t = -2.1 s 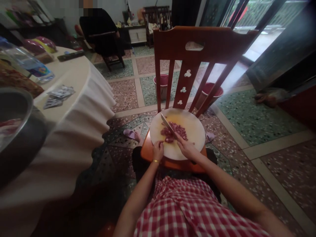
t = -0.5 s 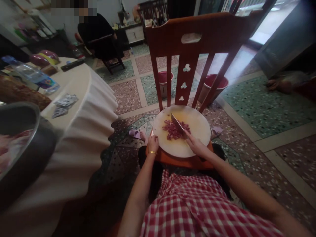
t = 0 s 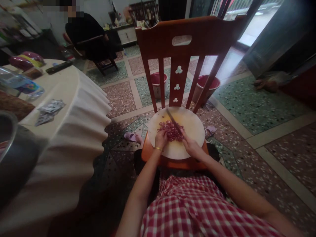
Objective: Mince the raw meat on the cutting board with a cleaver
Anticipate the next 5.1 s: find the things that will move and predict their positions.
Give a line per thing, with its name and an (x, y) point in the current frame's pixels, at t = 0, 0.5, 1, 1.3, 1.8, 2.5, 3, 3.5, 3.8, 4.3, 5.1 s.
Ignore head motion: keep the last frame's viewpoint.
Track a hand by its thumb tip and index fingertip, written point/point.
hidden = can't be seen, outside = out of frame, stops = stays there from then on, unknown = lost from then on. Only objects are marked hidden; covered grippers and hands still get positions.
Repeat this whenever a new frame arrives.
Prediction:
steel cleaver with dark handle: (175, 123) (174, 124) (195, 132) (201, 140) (170, 124) (169, 116) (174, 124) (175, 112) (172, 128) (178, 132) (176, 124)
left hand: (167, 133)/(169, 131) (154, 136)/(156, 134) (164, 130)/(166, 129) (168, 133)/(171, 132) (163, 142)/(166, 140) stops
right hand: (184, 141)/(181, 130) (183, 142)/(180, 132) (201, 150)/(201, 141) (205, 154)/(205, 148) (179, 139)/(176, 131) (178, 136)/(175, 126) (182, 134)/(179, 130) (182, 131)/(180, 126) (183, 142)/(185, 133) (187, 144)/(185, 141) (188, 141)/(185, 131)

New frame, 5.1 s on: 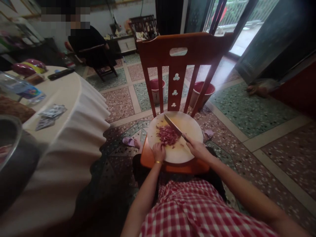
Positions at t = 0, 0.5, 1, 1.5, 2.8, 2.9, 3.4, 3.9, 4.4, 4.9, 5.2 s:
steel cleaver with dark handle: (174, 127) (176, 123) (178, 127) (174, 130) (177, 128) (181, 132) (170, 130) (173, 126) (174, 130) (181, 119) (178, 127)
left hand: (162, 146)/(164, 143) (162, 146)/(164, 143) (162, 146)/(164, 144) (162, 146)/(164, 143) (169, 133)/(172, 131) (172, 140)/(175, 136) (164, 145)/(166, 141) (163, 146)/(166, 142) (163, 146)/(166, 142) (171, 139)/(170, 132) (166, 140)/(168, 136)
right hand: (186, 144)/(183, 134) (189, 143)/(186, 133) (190, 146)/(187, 136) (189, 145)/(185, 135) (196, 134)/(191, 128) (204, 140)/(197, 135) (183, 145)/(180, 135) (187, 146)/(184, 135) (188, 145)/(185, 136) (193, 142)/(192, 132) (190, 144)/(187, 135)

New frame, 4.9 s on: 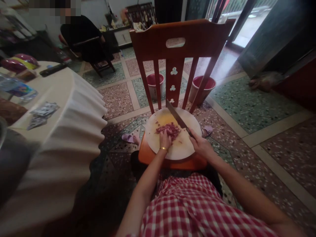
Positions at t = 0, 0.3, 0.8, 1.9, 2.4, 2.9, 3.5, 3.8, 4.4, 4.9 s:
steel cleaver with dark handle: (178, 117) (175, 124) (167, 116) hidden (167, 127) (172, 127) (176, 127) (179, 119) (169, 125) (168, 123)
left hand: (169, 136)/(167, 129) (163, 137)/(165, 134) (161, 142)/(164, 140) (181, 177)/(192, 165) unknown
right hand: (190, 140)/(189, 129) (187, 142)/(184, 132) (183, 144)/(180, 133) unknown

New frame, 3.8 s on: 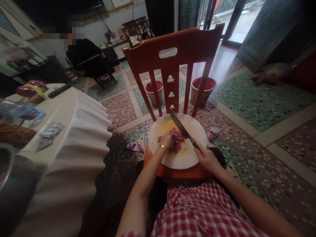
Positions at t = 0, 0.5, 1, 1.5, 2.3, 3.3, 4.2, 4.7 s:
steel cleaver with dark handle: (181, 126) (171, 133) (170, 131) (172, 140) (178, 126) (174, 136) (172, 126) (176, 134)
left hand: (172, 138)/(175, 137) (165, 146)/(167, 143) (164, 141)/(166, 139) (164, 142)/(164, 141) unknown
right hand: (196, 149)/(194, 138) (187, 152)/(183, 141) (186, 155)/(183, 143) (186, 156)/(182, 145) (194, 148)/(190, 137) (189, 152)/(185, 142) (188, 149)/(185, 138) (190, 151)/(187, 142)

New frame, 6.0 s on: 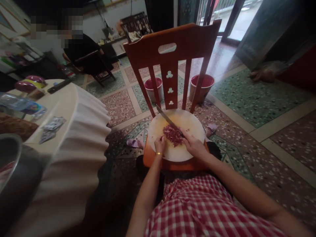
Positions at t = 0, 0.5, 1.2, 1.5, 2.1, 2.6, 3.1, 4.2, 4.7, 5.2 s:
steel cleaver with dark handle: (169, 120) (173, 129) (168, 133) (169, 132) (165, 126) (168, 134) (174, 122) (175, 128) (202, 129) (179, 125)
left hand: (163, 138)/(165, 137) (168, 137)/(171, 134) (160, 141)/(162, 138) (159, 142)/(161, 139) (158, 143)/(160, 140) (158, 143)/(160, 140) (160, 142)/(162, 139) (162, 144)/(164, 142) stops
right hand: (183, 142)/(181, 132) (185, 143)/(182, 134) (183, 147)/(179, 138) (183, 146)/(180, 137) (183, 147)/(179, 137) (182, 149)/(178, 139) (188, 145)/(186, 134) (189, 143)/(186, 134) (213, 150)/(213, 143) (191, 143)/(189, 136)

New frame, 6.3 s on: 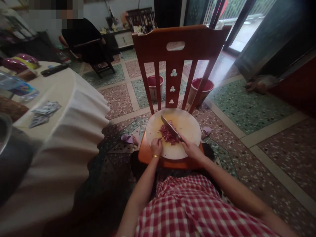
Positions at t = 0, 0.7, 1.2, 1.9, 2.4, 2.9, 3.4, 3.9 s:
steel cleaver with dark handle: (170, 127) (168, 126) (169, 122) (176, 150) (173, 123) (172, 125) (171, 110) (168, 127)
left hand: (159, 140)/(162, 138) (158, 140)/(161, 138) (156, 140)/(158, 137) (154, 150)/(155, 147) (166, 153)/(168, 152) (164, 154)/(163, 155) (164, 152)/(163, 153) (158, 133)/(160, 132)
right hand: (182, 142)/(180, 133) (182, 145)/(179, 136) (185, 147)/(182, 136) (200, 154)/(194, 150) (188, 134)/(185, 135) (183, 136)/(181, 128) (184, 137)/(182, 127) (181, 142)/(178, 133)

